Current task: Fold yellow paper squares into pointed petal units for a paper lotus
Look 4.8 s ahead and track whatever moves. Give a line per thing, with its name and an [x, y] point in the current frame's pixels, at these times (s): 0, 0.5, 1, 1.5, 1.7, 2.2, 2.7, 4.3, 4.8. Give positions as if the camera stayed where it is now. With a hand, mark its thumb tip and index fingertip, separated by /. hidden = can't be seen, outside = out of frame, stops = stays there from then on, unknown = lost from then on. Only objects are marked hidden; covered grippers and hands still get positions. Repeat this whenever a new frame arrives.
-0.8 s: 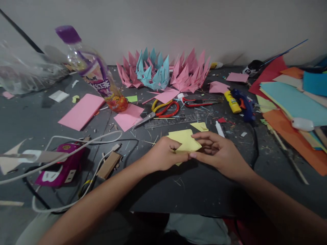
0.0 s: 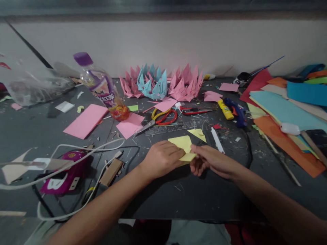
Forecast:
folded yellow paper square: [188, 156] [183, 160] [186, 158] [210, 170] [189, 156] [192, 160] [194, 161] [173, 149] [172, 149]
left hand: [186, 159]/[185, 156] [180, 161]/[182, 161] [185, 162]/[186, 162] [168, 153]/[168, 154] [171, 150]/[171, 149] [180, 157]/[179, 155] [183, 157]/[181, 152] [173, 143]/[176, 137] [169, 144]/[173, 145]
right hand: [186, 147]/[190, 165] [183, 160]/[189, 169] [190, 162]/[187, 164] [213, 168]/[204, 171] [206, 165]/[198, 164] [207, 159]/[199, 156] [211, 158]/[202, 151] unknown

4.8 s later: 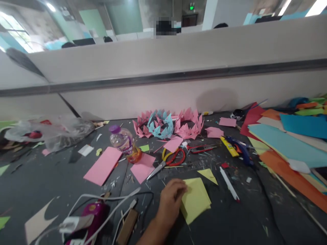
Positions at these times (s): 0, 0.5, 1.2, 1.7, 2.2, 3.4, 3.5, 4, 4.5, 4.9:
folded yellow paper square: [188, 197] [190, 203] [194, 201] [200, 200] [204, 207] stops
left hand: [184, 190]/[188, 192] [189, 196]/[188, 188] [186, 198]/[182, 181] [195, 207]/[199, 200] [196, 211]/[200, 206] [205, 209]/[198, 199] [205, 209]/[198, 199] [205, 209]/[199, 200] [206, 213]/[199, 203] [205, 210]/[199, 201]

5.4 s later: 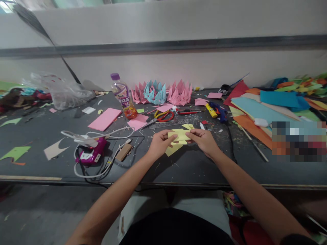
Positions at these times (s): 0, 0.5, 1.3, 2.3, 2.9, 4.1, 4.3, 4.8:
folded yellow paper square: [179, 136] [180, 149] [176, 141] [177, 141] [178, 145] [178, 139] [178, 140] [178, 142]
left hand: [178, 136]/[176, 135] [181, 155]/[174, 155] [179, 137]/[175, 144] [179, 141]/[177, 143] [177, 144]/[178, 146] [175, 135]/[174, 137] [176, 137]/[176, 139] [174, 140]/[175, 142]
right hand: [184, 134]/[184, 136] [182, 146]/[183, 148] [179, 140]/[179, 142] [181, 140]/[182, 143] [180, 143]/[181, 148] [183, 135]/[182, 136] [182, 136]/[181, 138] [183, 139]/[182, 142]

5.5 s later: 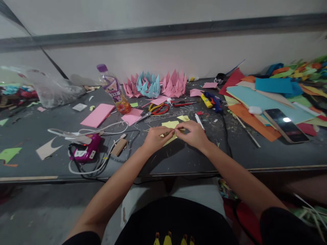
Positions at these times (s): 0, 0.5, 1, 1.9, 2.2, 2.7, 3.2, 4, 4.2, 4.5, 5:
folded yellow paper square: [173, 134] [174, 127] [174, 132] [170, 140] [168, 137] [168, 126] [159, 123] [163, 123] [163, 124] [161, 121] [158, 111]
red and yellow scissors: [154, 110] [154, 110] [154, 110] [154, 110] [154, 110] [154, 110] [154, 110] [151, 111] [152, 107] [169, 102] [189, 121]
left hand: [174, 132]/[176, 134] [167, 125]/[168, 125] [173, 131]/[173, 133] [172, 135]/[172, 139] [171, 132]/[170, 135] [163, 122]/[163, 121] [160, 121]/[160, 120] [161, 125]/[162, 121] [163, 125]/[162, 121] [162, 125]/[161, 117] [164, 119]/[160, 110]
right hand: [177, 130]/[175, 132] [181, 125]/[179, 127] [177, 132]/[176, 133] [185, 126]/[185, 129] [184, 123]/[188, 130] [179, 122]/[176, 123] [154, 113]/[153, 108] [153, 113]/[149, 110] [151, 111]/[148, 104] [163, 105]/[164, 106] [189, 115]/[178, 126]

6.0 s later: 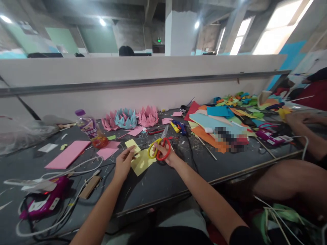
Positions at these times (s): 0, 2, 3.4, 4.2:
folded yellow paper square: [133, 147] [143, 158] [149, 177] [150, 178]
left hand: [136, 150]/[136, 147] [139, 155]/[140, 149] [144, 173]/[142, 169] [146, 178]/[148, 176]

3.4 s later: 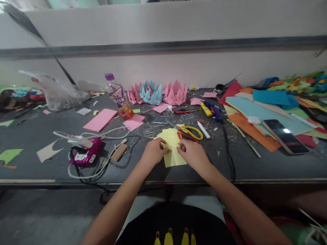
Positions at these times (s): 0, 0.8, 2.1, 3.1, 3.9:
left hand: [169, 150]/[167, 146] [171, 156]/[173, 155] [169, 158]/[171, 158] [172, 156]/[173, 156] [172, 157]/[174, 155]
right hand: [179, 148]/[180, 151] [178, 153]/[174, 153] [177, 155]/[173, 155] stops

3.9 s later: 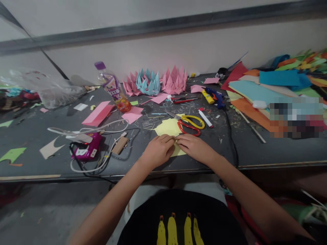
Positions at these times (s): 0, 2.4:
right hand: [177, 144]/[174, 146] [178, 142]/[172, 138]

